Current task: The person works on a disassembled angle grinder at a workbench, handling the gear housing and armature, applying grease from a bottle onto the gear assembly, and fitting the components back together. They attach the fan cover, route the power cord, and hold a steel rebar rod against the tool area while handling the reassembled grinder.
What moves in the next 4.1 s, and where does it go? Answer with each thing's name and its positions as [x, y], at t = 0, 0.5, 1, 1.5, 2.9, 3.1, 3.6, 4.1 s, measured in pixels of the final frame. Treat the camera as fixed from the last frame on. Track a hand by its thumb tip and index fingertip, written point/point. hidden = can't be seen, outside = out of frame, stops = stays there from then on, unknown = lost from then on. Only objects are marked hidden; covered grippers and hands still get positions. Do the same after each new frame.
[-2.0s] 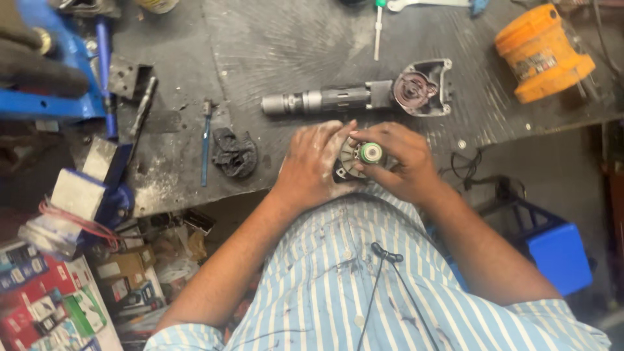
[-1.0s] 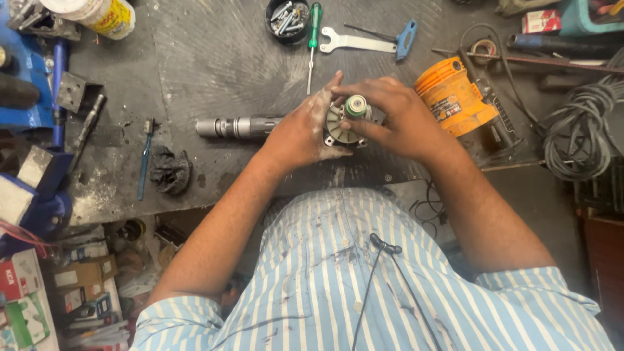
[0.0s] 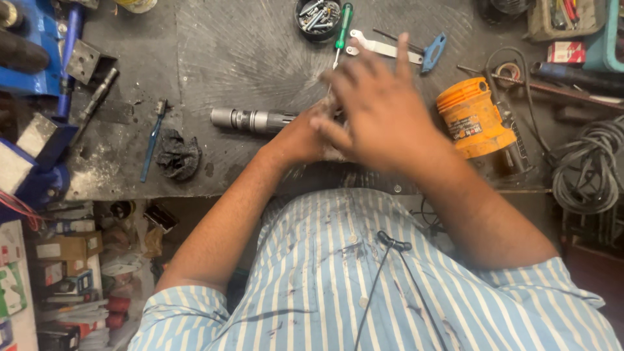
gear housing with black and steel barrel: [286, 122] [286, 122] [286, 122] [286, 122] [295, 125] [300, 126] [292, 124] [286, 123]
orange motor housing with black handle: [475, 119] [475, 119] [475, 119] [471, 118] [371, 96] [368, 114] [371, 110] [369, 124]
coiled gray power cord: [589, 168] [589, 168] [589, 168] [589, 168] [595, 150] [584, 144] [568, 130] [569, 130]
left hand: [352, 157]/[352, 90] [356, 163]/[351, 66] [351, 159]/[352, 70] [306, 156]/[307, 108] [368, 166]/[375, 134] [367, 165]/[377, 137] [362, 164]/[366, 95] [355, 164]/[359, 92]
right hand: [316, 121]/[328, 64] [406, 128]/[378, 75] [467, 146]/[529, 118] [518, 125]/[525, 123] [416, 127]/[455, 98] [412, 130]/[442, 113] [398, 133]/[424, 113] [394, 141]/[409, 125]

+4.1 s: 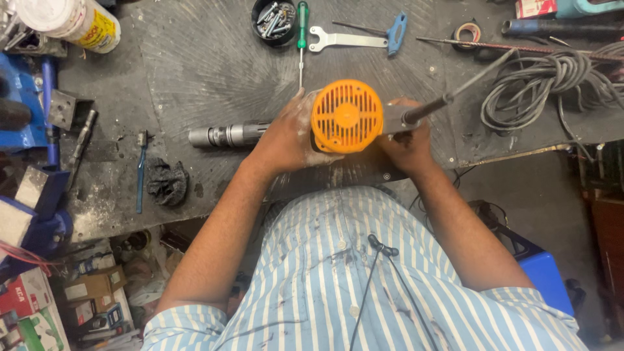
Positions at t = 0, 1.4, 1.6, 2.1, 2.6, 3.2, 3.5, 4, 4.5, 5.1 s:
gear housing with black and steel barrel: [261, 133] [274, 135] [276, 134] [273, 130] [272, 131] [271, 130] [271, 135] [268, 136] [292, 142] [279, 137]
orange motor housing with black handle: [348, 118] [350, 126] [352, 124] [361, 121] [319, 127] [319, 127] [344, 133] [355, 129] [364, 135] [341, 136]
coiled gray power cord: [542, 86] [542, 86] [542, 86] [542, 86] [542, 86] [542, 86] [542, 86] [542, 86] [542, 86] [550, 76]
left hand: [340, 160]/[329, 89] [361, 165]/[349, 74] [365, 164]/[359, 87] [366, 156]/[362, 81] [360, 154]/[358, 85] [353, 155]/[351, 89] [353, 159]/[348, 92] [350, 163]/[344, 102] [313, 122]/[311, 96] [273, 27]/[266, 11]
right hand: [377, 130]/[389, 111] [355, 131]/[361, 104] [360, 128]/[365, 105] [365, 126]/[369, 99] [315, 61]/[348, 42] [330, 78]/[361, 58] [307, 73]/[337, 66] [345, 102]/[364, 88] [392, 194]/[391, 182] [444, 133]/[453, 120]

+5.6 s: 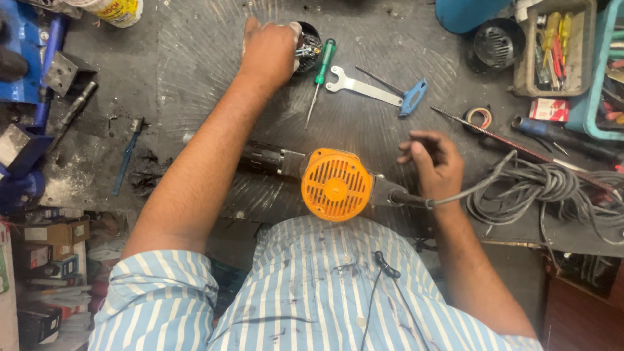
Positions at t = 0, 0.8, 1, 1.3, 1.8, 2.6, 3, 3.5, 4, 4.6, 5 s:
gear housing with black and steel barrel: [278, 161] [278, 161] [278, 161] [278, 161] [278, 161] [278, 161] [278, 161] [278, 161] [252, 154] stops
orange motor housing with black handle: [337, 184] [337, 184] [337, 184] [337, 184] [337, 184] [340, 196] [339, 198] [339, 191] [342, 191] [350, 178] [356, 172]
silver bolt: hidden hidden [295, 45] [349, 142] [374, 180] [356, 162] [356, 162] [356, 162] [356, 162] hidden hidden
silver bolt: hidden [266, 61] [275, 110] [299, 156] [299, 152] [318, 177] [321, 163] [321, 159] [321, 159] hidden hidden
silver bolt: hidden [263, 54] [271, 95] [282, 153] [289, 164] [298, 193] [297, 192] [296, 181] hidden hidden hidden
silver bolt: hidden [270, 65] [282, 107] [300, 171] [284, 178] [284, 189] [285, 194] [286, 185] hidden hidden hidden
left hand: [297, 49]/[300, 34] [260, 29]/[271, 40] [277, 83]/[290, 92] [301, 146]/[312, 140] [306, 176]/[312, 160] [311, 201]/[319, 193] [318, 199]/[310, 197] [320, 189]/[315, 185] [308, 209]/[327, 149] [322, 199]/[336, 137] [323, 193]/[340, 130]
right hand: [413, 145]/[412, 135] [311, 54]/[308, 42] [310, 53]/[312, 39] [371, 139]/[366, 124] [392, 191]/[397, 182] [384, 194]/[370, 180] [419, 229]/[362, 185] [421, 199]/[361, 181] [362, 221]/[380, 175] [357, 195]/[410, 152] [363, 194]/[426, 136]

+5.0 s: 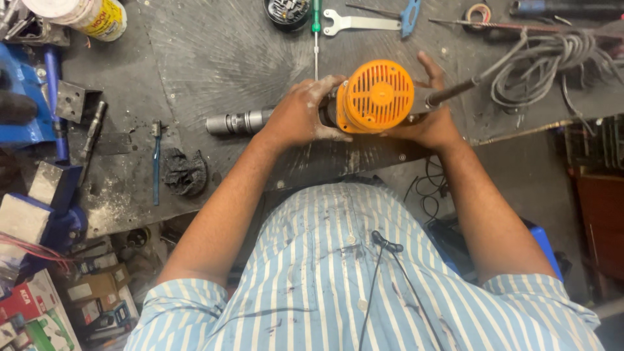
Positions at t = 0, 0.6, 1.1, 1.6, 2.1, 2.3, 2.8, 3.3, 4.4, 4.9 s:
gear housing with black and steel barrel: [267, 119] [285, 114] stops
red rebar T-handle wrench: [536, 28] [536, 28] [536, 28] [536, 28] [536, 28] [536, 28] [536, 28] [536, 28] [528, 37] [535, 39]
silver bolt: hidden [352, 166] [369, 150] [403, 120] [390, 127] [392, 126] [393, 121] hidden hidden hidden
silver bolt: hidden hidden [322, 146] [339, 111] [348, 127] [347, 119] [350, 114] hidden hidden hidden
left hand: [345, 143]/[343, 76] [342, 163]/[347, 159] [338, 149]/[337, 142] [335, 114]/[330, 108] [336, 141]/[344, 133] [340, 129]/[339, 124] [346, 124]/[340, 118] [351, 130]/[341, 128] [280, 105]/[281, 109] [323, 61]/[326, 37]
right hand: [382, 134]/[426, 55] [354, 173]/[357, 150] [387, 152]/[390, 145] [407, 127]/[414, 128] [393, 138]/[397, 139] [394, 135]/[400, 138] [396, 130]/[404, 125] [387, 130]/[395, 131] [575, 22]/[578, 28] [575, 45]/[583, 39]

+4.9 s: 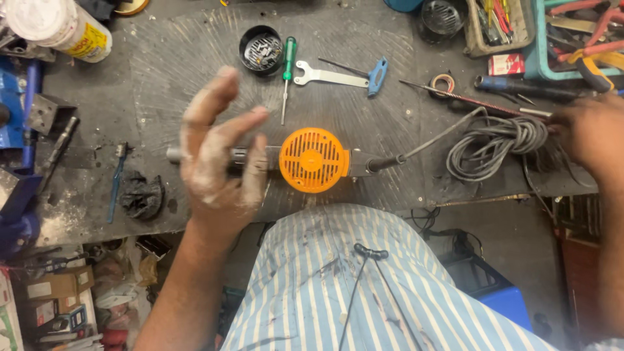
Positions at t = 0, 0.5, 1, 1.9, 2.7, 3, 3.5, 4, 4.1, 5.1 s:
coiled gray power cord: [507, 141] [537, 135] stops
red rebar T-handle wrench: [507, 110] [451, 82] [331, 22] outside [257, 83] [273, 71] [282, 102] [276, 109] [283, 108] [320, 83]
left hand: [266, 125]/[264, 108] [465, 72]/[467, 1] [356, 82]/[362, 61] [317, 113]/[323, 99] [317, 130]/[315, 114] [308, 130]/[317, 115] [330, 136]/[336, 118] [328, 140]/[333, 123] [329, 137]/[335, 125] [322, 186]/[292, 131]

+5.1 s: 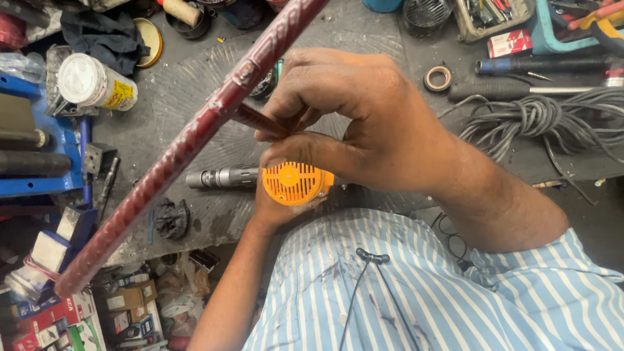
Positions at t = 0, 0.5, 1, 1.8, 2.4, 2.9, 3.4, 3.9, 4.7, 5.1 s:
red rebar T-handle wrench: [258, 119] [265, 117] [270, 111] [255, 116] [252, 97] [263, 78] [277, 88] [257, 102] [240, 126] [243, 125]
left hand: [325, 196]/[289, 148] [330, 190]/[303, 148] [327, 190]/[300, 147] [283, 158]/[262, 122] [289, 145]/[282, 112] [282, 134]/[273, 99] [288, 142]/[275, 106] [291, 145]/[275, 109] [288, 144]/[279, 126] [293, 143]/[287, 137]
right hand: [267, 160]/[274, 128] [280, 145]/[260, 116] [288, 149]/[267, 116] [280, 141]/[253, 102] [261, 132]/[237, 106] [247, 130]/[226, 87] [254, 131]/[230, 93] [254, 138]/[245, 113] [242, 140]/[209, 121] [272, 130]/[248, 115]

